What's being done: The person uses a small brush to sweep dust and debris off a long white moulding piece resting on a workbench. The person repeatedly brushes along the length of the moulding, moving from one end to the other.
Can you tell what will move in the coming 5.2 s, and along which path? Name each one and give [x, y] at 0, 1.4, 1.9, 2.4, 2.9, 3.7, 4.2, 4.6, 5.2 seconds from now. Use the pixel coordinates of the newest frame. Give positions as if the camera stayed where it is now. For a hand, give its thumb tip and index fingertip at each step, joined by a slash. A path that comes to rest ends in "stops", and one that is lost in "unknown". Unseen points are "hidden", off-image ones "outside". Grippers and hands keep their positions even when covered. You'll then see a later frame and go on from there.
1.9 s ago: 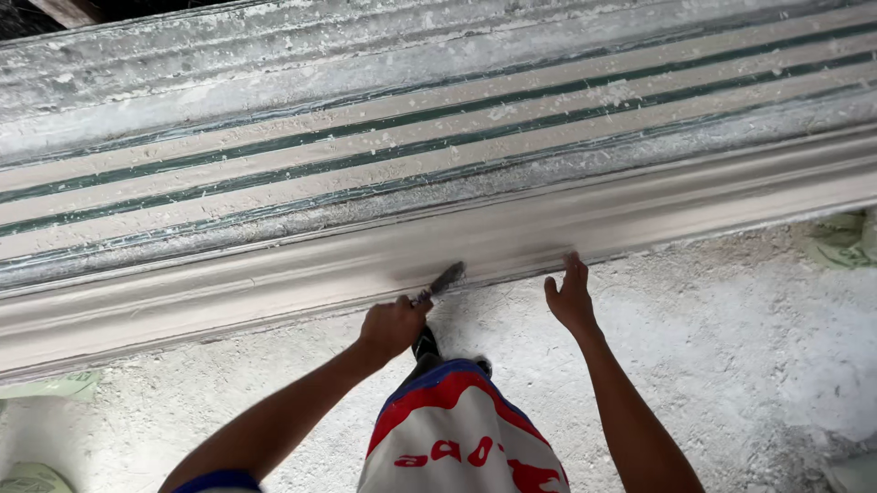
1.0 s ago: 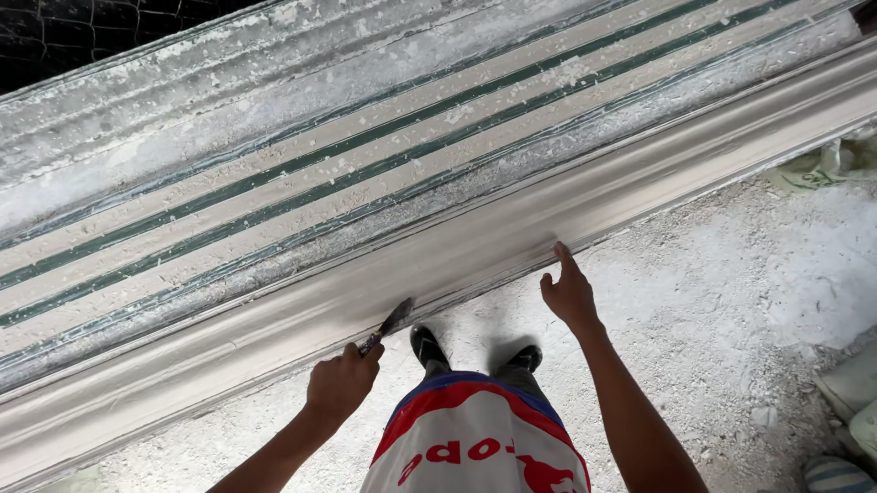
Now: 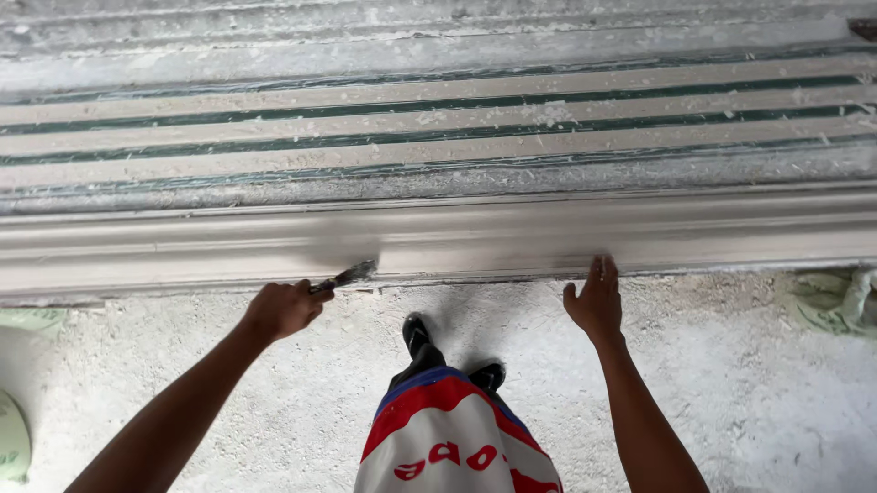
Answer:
small scraper with dark blade and purple handle: [345, 278] [418, 281] [422, 269] [447, 274] [479, 266] [594, 264] [678, 262] [603, 260] [682, 264]
left hand: [332, 301]/[345, 289] [386, 313]/[400, 301] [397, 291]/[415, 286] [429, 297]/[439, 288] [462, 286]/[472, 278] [571, 289]/[576, 284] [663, 286]/[653, 286] [580, 290]/[586, 278] [672, 287]/[671, 280]
right hand: [571, 286]/[599, 257] [571, 295]/[589, 261] [573, 289]/[592, 256] [619, 305]/[635, 278] [678, 282]/[713, 259] [715, 277]/[722, 261] [720, 289]/[729, 263] [734, 280]/[759, 248] [860, 294]/outside

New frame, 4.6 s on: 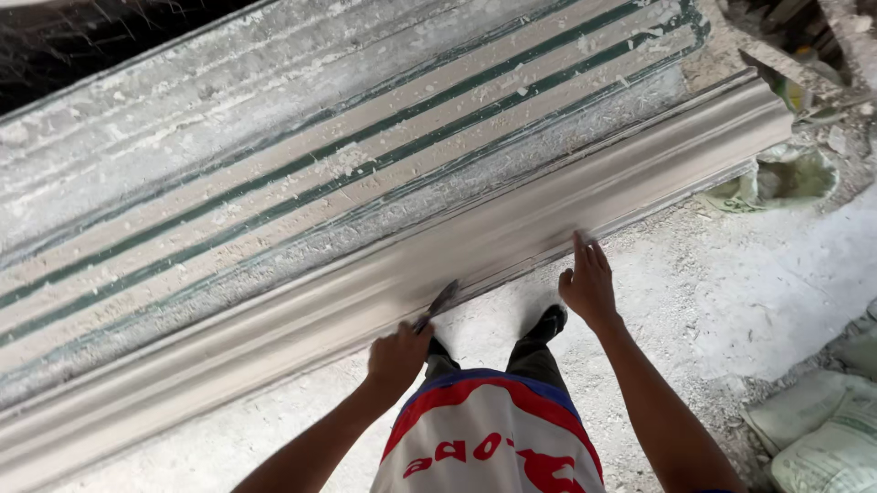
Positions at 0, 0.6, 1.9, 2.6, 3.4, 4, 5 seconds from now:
small scraper with dark blade and purple handle: [436, 304] [519, 272] [685, 204] [730, 185] [763, 173] [780, 197] [537, 439]
left hand: [422, 346]/[426, 329] [514, 301]/[514, 292] [670, 232]/[664, 229] [715, 217]/[711, 213] [760, 203]/[754, 200] [774, 227]/[775, 219] [565, 461]/[544, 451]
right hand: [570, 271]/[579, 232] [698, 229]/[719, 196] [703, 217]/[701, 209] [741, 189]/[698, 197] [801, 162]/[761, 172] [822, 180]/[806, 181] [585, 299]/[580, 313]

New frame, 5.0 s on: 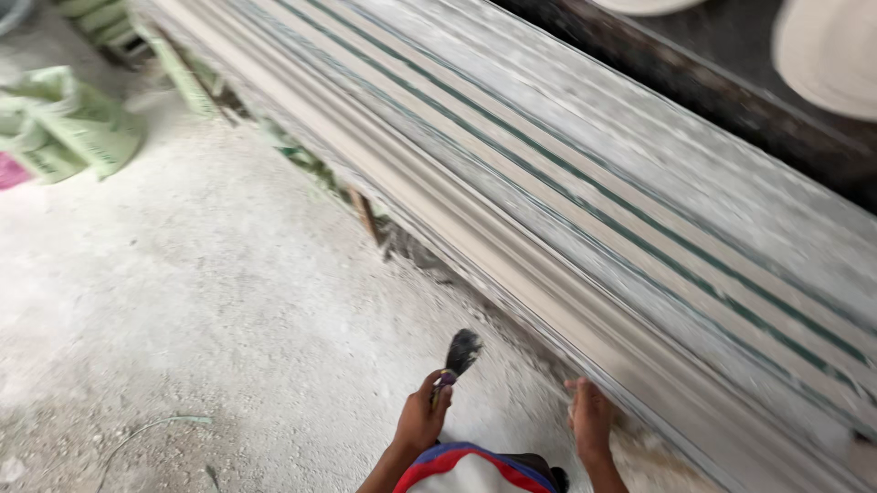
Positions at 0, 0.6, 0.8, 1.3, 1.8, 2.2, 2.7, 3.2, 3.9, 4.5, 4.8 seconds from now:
small scraper with dark blade and purple handle: [456, 362] [307, 288] [255, 240] [204, 168] [194, 1] outside outside outside outside outside outside
left hand: [449, 388]/[447, 374] [306, 297]/[315, 300] [255, 249]/[264, 254] [208, 178]/[205, 180] [194, 7]/[195, 14] outside outside outside outside outside outside
right hand: [586, 380]/[569, 386] [399, 235]/[393, 251] [349, 177]/[345, 194] [274, 96]/[272, 110] [195, 19]/[212, 16] outside outside outside outside outside outside

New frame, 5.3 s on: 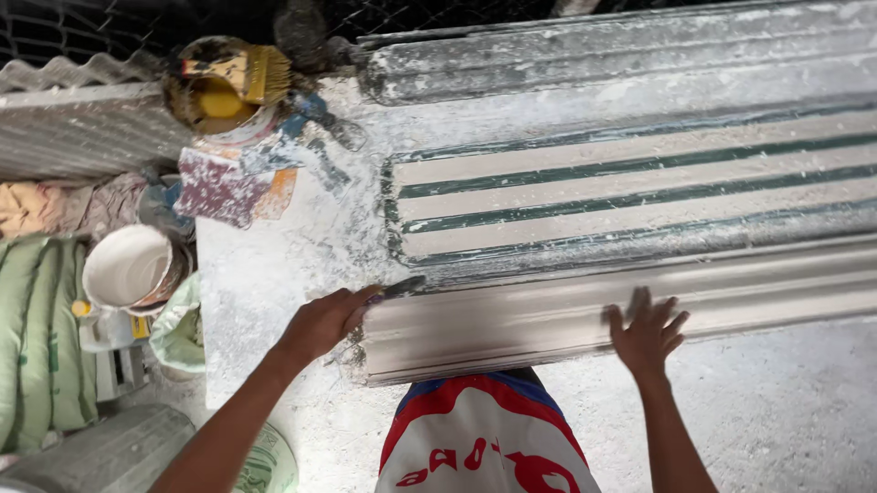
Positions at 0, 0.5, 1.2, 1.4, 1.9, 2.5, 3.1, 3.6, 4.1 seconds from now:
small scraper with dark blade and purple handle: [392, 290] [448, 280] [411, 293] [422, 292] [421, 290] [481, 275] [570, 264] [600, 263] [527, 285]
left hand: [364, 311]/[378, 292] [417, 302]/[429, 297] [366, 309]/[400, 287] [398, 304]/[420, 293] [383, 302]/[413, 290] [473, 287]/[480, 277] [557, 285]/[555, 264] [577, 283]/[582, 261] [499, 303]/[524, 288]
right hand: [606, 308]/[640, 288] [607, 302]/[639, 283] [596, 306]/[629, 286] [600, 303]/[631, 286] [601, 303]/[629, 281] [607, 300]/[642, 274] [647, 291]/[673, 273] stops

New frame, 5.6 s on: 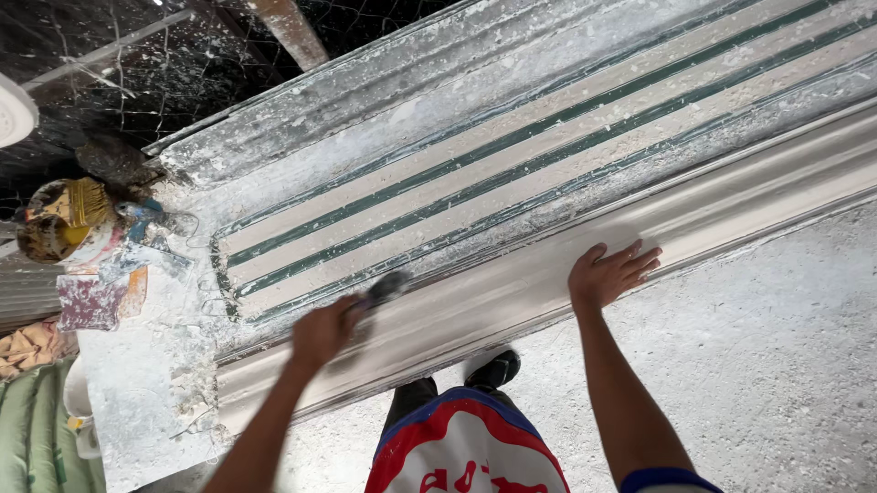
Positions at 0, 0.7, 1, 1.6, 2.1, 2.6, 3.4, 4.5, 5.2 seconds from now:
small scraper with dark blade and purple handle: [380, 292] [462, 257] [581, 204] [485, 267] [498, 259] [560, 247] [534, 239] [576, 225] [589, 218]
left hand: [361, 311]/[360, 297] [451, 271]/[451, 258] [570, 220]/[570, 209] [461, 287]/[472, 269] [457, 290]/[480, 262] [560, 271]/[553, 251] [523, 255]/[520, 240] [559, 238]/[554, 232] [562, 238]/[562, 223]
right hand: [607, 242]/[652, 241] [597, 244]/[641, 230] [579, 244]/[622, 222] [570, 250]/[607, 228] [591, 252]/[628, 232] [697, 209]/[717, 182] [710, 205]/[723, 186] [731, 209]/[732, 193] [727, 209]/[725, 193]

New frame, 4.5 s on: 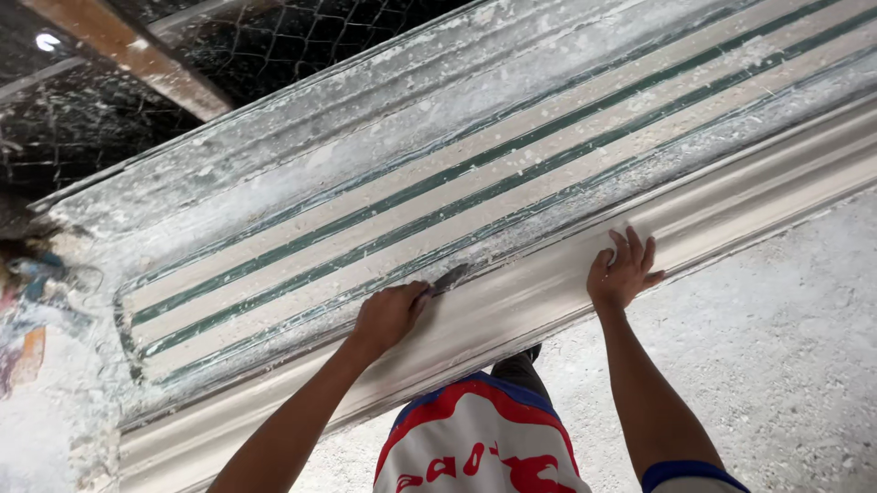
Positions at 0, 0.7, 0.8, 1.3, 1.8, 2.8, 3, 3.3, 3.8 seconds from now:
small scraper with dark blade and purple handle: [443, 282] [456, 273] [450, 278] [455, 264] [486, 255] [481, 261] [539, 234] [473, 286] [565, 224]
left hand: [423, 297]/[423, 288] [428, 296]/[431, 279] [430, 296]/[434, 276] [431, 287]/[443, 266] [460, 276]/[466, 262] [465, 294]/[468, 265] [525, 266]/[538, 234] [437, 326]/[464, 291] [552, 241]/[557, 228]
right hand: [608, 251]/[610, 234] [602, 253]/[603, 235] [602, 253]/[602, 236] [595, 251]/[595, 231] [592, 251]/[594, 233] [592, 255]/[589, 236] [592, 255]/[590, 236] [590, 253]/[589, 233] [582, 254]/[594, 232]

